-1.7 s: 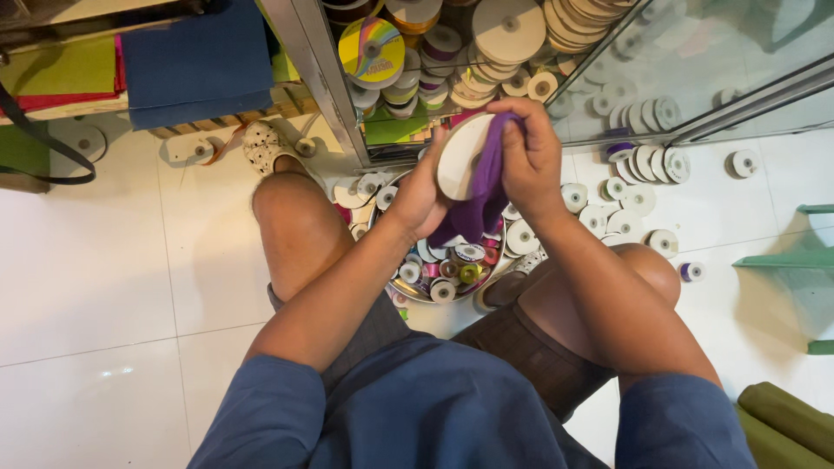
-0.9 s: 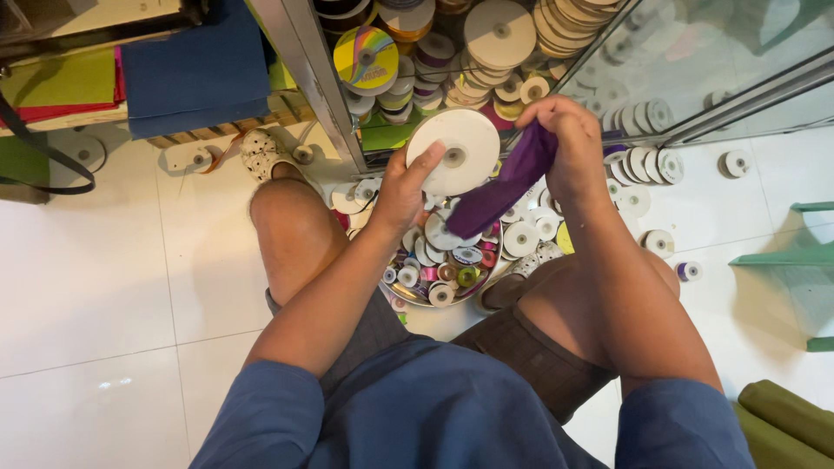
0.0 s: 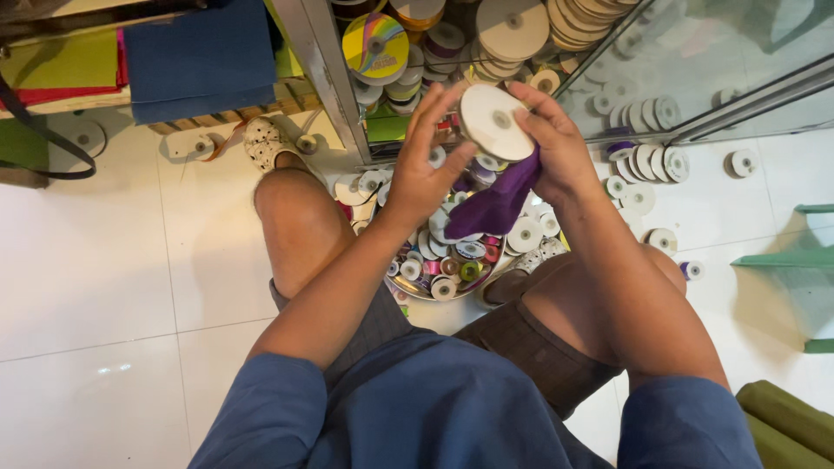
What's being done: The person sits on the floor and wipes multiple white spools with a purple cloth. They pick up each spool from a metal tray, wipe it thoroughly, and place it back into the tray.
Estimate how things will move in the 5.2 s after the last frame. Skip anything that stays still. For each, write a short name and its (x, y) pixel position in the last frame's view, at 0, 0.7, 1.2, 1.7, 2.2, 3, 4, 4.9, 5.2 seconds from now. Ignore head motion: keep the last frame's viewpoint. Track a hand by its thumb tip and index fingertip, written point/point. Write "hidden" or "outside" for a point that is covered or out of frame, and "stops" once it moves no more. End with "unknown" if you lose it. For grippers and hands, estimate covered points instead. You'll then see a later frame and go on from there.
purple cloth: (495, 199) (503, 199) (507, 188) (518, 187) (513, 191) (528, 189) (514, 190) (489, 191) (485, 202)
white ribbon spool: (498, 121) (496, 125) (502, 124) (512, 120) (510, 125) (511, 124) (510, 125) (481, 118) (482, 140)
left hand: (472, 154)/(454, 99) (485, 170)/(483, 153) (477, 164)/(474, 162) (484, 166)/(484, 150) (476, 162)/(480, 156) (469, 165)/(473, 159) (482, 173)/(482, 161) (434, 130)/(435, 131) (398, 106)/(404, 112)
right hand: (516, 120)/(513, 96) (519, 126)/(516, 102) (522, 120)/(526, 89) (537, 119)/(537, 88) (532, 122)/(534, 93) (528, 131)/(532, 82) (530, 127)/(536, 84) (498, 145)/(524, 89) (503, 151)/(511, 99)

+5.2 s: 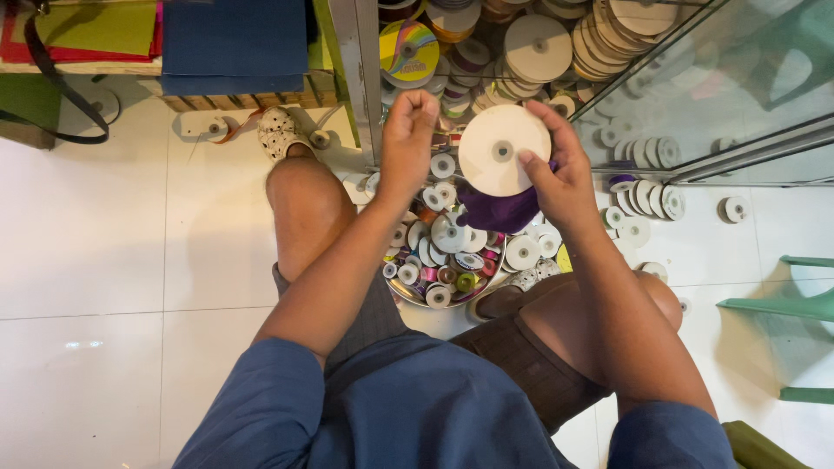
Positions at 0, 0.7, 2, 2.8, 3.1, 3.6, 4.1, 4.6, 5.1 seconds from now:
purple cloth: (500, 210) (509, 202) (491, 210) (527, 280) (519, 250) (606, 197) (554, 226) (578, 146) (477, 105)
white ribbon spool: (504, 150) (525, 127) (523, 123) (520, 77) (545, 38) stops
white spool with green ribbon strip: (451, 232) (451, 232) (451, 232) (451, 232) (451, 232) (451, 232) (469, 237) (492, 161) (483, 160)
left hand: (429, 108)/(433, 114) (445, 118)/(457, 116) (515, 173)/(521, 156) (507, 88)/(489, 67) (534, 49)/(529, 24) (497, 208)/(496, 199) (468, 261)/(475, 221) (486, 127)/(519, 138) (422, 105)/(480, 107)
right hand: (524, 163)/(537, 115) (553, 138)/(563, 108) (536, 149)/(531, 149) (473, 243)/(461, 218) (506, 257)/(498, 228) (563, 220)/(562, 205) (569, 244)/(566, 225) (616, 115)/(614, 123) (453, 182)/(437, 145)

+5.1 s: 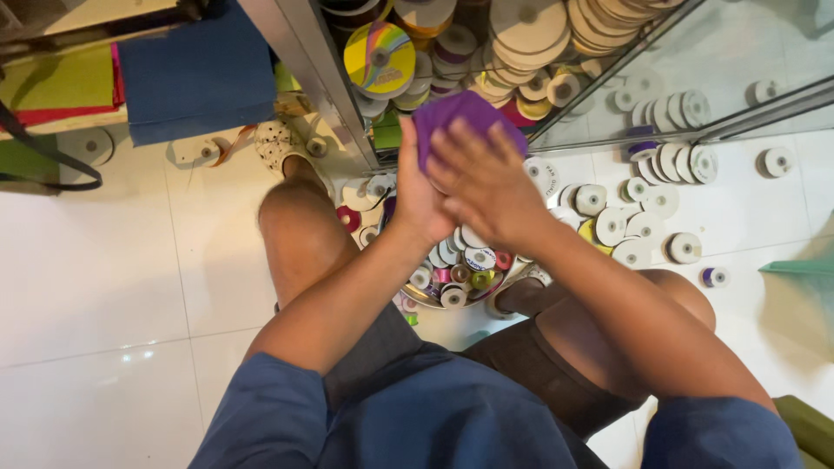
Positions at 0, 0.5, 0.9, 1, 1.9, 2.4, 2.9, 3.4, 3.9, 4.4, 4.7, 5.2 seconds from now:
purple cloth: (463, 121) (514, 161) (551, 148) (564, 158) (539, 201) (509, 190) (520, 200) (537, 201) (527, 222) (533, 204) (529, 207) (504, 179)
white spool with green ribbon strip: (485, 170) (470, 173) (457, 151) (453, 152) (498, 165) (509, 148) (496, 164) (504, 190) (498, 195) (501, 184) (497, 198) (469, 157)
left hand: (402, 126)/(468, 120) (490, 163)/(488, 179) (446, 122)/(453, 132) (448, 123)/(464, 130) (502, 171)/(498, 169) (485, 161)/(511, 155) (492, 171)/(499, 161) (518, 201)/(520, 204) (506, 200)/(514, 200) (501, 183)/(504, 181) (524, 207)/(519, 193) (494, 165)/(480, 155)
right hand: (446, 208)/(423, 171) (496, 181)/(516, 107) (582, 125)/(572, 136) (623, 112)/(598, 144) (535, 171)/(542, 149) (507, 191)/(498, 157) (532, 157)/(539, 129) (529, 187)/(529, 167) (524, 185)/(528, 178) (517, 185)/(517, 155) (516, 164)/(527, 169) (507, 174)/(507, 160)

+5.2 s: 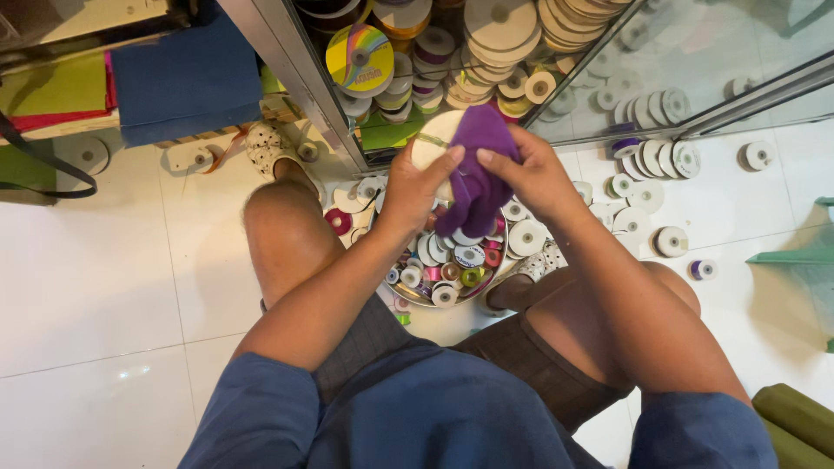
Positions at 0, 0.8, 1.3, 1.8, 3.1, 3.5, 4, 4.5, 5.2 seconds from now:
purple cloth: (478, 169) (497, 191) (478, 201) (501, 190) (504, 191) (493, 187) (495, 195) (578, 187) (599, 193)
white spool with green ribbon strip: (443, 150) (466, 167) (415, 118) (473, 150) (471, 168) (469, 163) (467, 168) (482, 75) (506, 40)
left hand: (466, 155)/(453, 147) (492, 184)/(482, 160) (393, 114)/(404, 109) (464, 157)/(456, 133) (477, 158)/(475, 175) (476, 161)/(474, 175) (480, 167)/(474, 178) (477, 91)/(459, 77) (494, 59)/(483, 20)
right hand: (480, 165)/(481, 151) (515, 141)/(508, 174) (477, 189)/(482, 181) (498, 149)/(499, 162) (486, 153)/(492, 151) (503, 140)/(501, 167) (505, 148)/(505, 180) (583, 139)/(583, 132) (606, 164)/(606, 150)

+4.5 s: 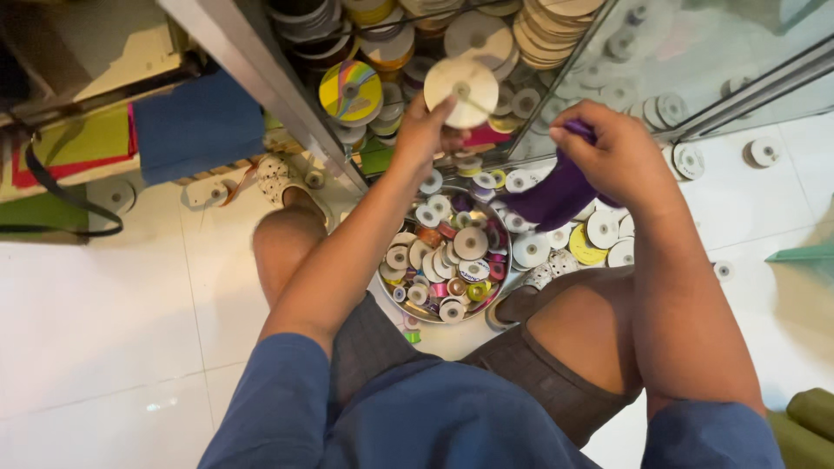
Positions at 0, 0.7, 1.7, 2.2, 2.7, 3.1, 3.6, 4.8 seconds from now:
purple cloth: (558, 189) (578, 193) (654, 167) (702, 139) (657, 111) (444, 202) (415, 175) (454, 176)
white spool with green ribbon strip: (460, 92) (485, 59) hidden hidden hidden (478, 35) stops
white spool with yellow ribbon: (530, 249) (530, 249) (530, 249) (548, 227) (486, 206) (436, 140) (414, 131) (432, 154)
left hand: (457, 107)/(442, 96) (475, 78)/(460, 43) (535, 262)/(551, 252) (533, 249)/(557, 248) (474, 194)/(499, 194) (413, 130)/(444, 125) (408, 135)/(443, 123) (411, 150)/(445, 130)
right hand: (557, 144)/(557, 137) (581, 165)/(581, 152) (737, 134)/(737, 151) (752, 111)/(736, 149) (749, 65)/(724, 72) (428, 187)/(432, 181) (405, 168)/(409, 124) (457, 159)/(448, 142)

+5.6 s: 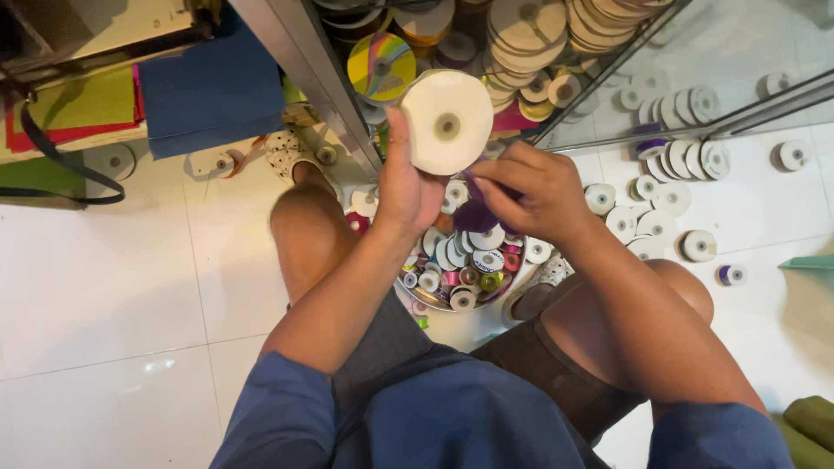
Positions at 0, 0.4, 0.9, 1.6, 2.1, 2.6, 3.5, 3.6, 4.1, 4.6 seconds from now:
purple cloth: (480, 206) (493, 170) (517, 174) (514, 178) (531, 184) (528, 178) (526, 165) (522, 169) (526, 192) (537, 175)
white spool with yellow ribbon: (444, 124) (483, 148) (482, 147) (485, 148) (481, 139) (485, 147) (479, 138) (478, 138) (496, 151) (381, 60)
left hand: (381, 114)/(434, 97) (447, 136)/(483, 128) (463, 145)/(477, 120) (466, 156)/(475, 131) (494, 172)/(479, 123) (503, 187)/(498, 144) (500, 156)/(485, 132) (493, 153)/(481, 132) (484, 149)/(486, 134) (397, 100)/(407, 106)
right hand: (477, 185)/(472, 181) (495, 146)/(496, 137) (506, 143)/(515, 102) (491, 162)/(517, 130) (545, 131)/(564, 122) (516, 155)/(518, 143) (507, 147)/(520, 123) (502, 155)/(513, 133) (525, 140)/(526, 122) (521, 144)/(518, 129)

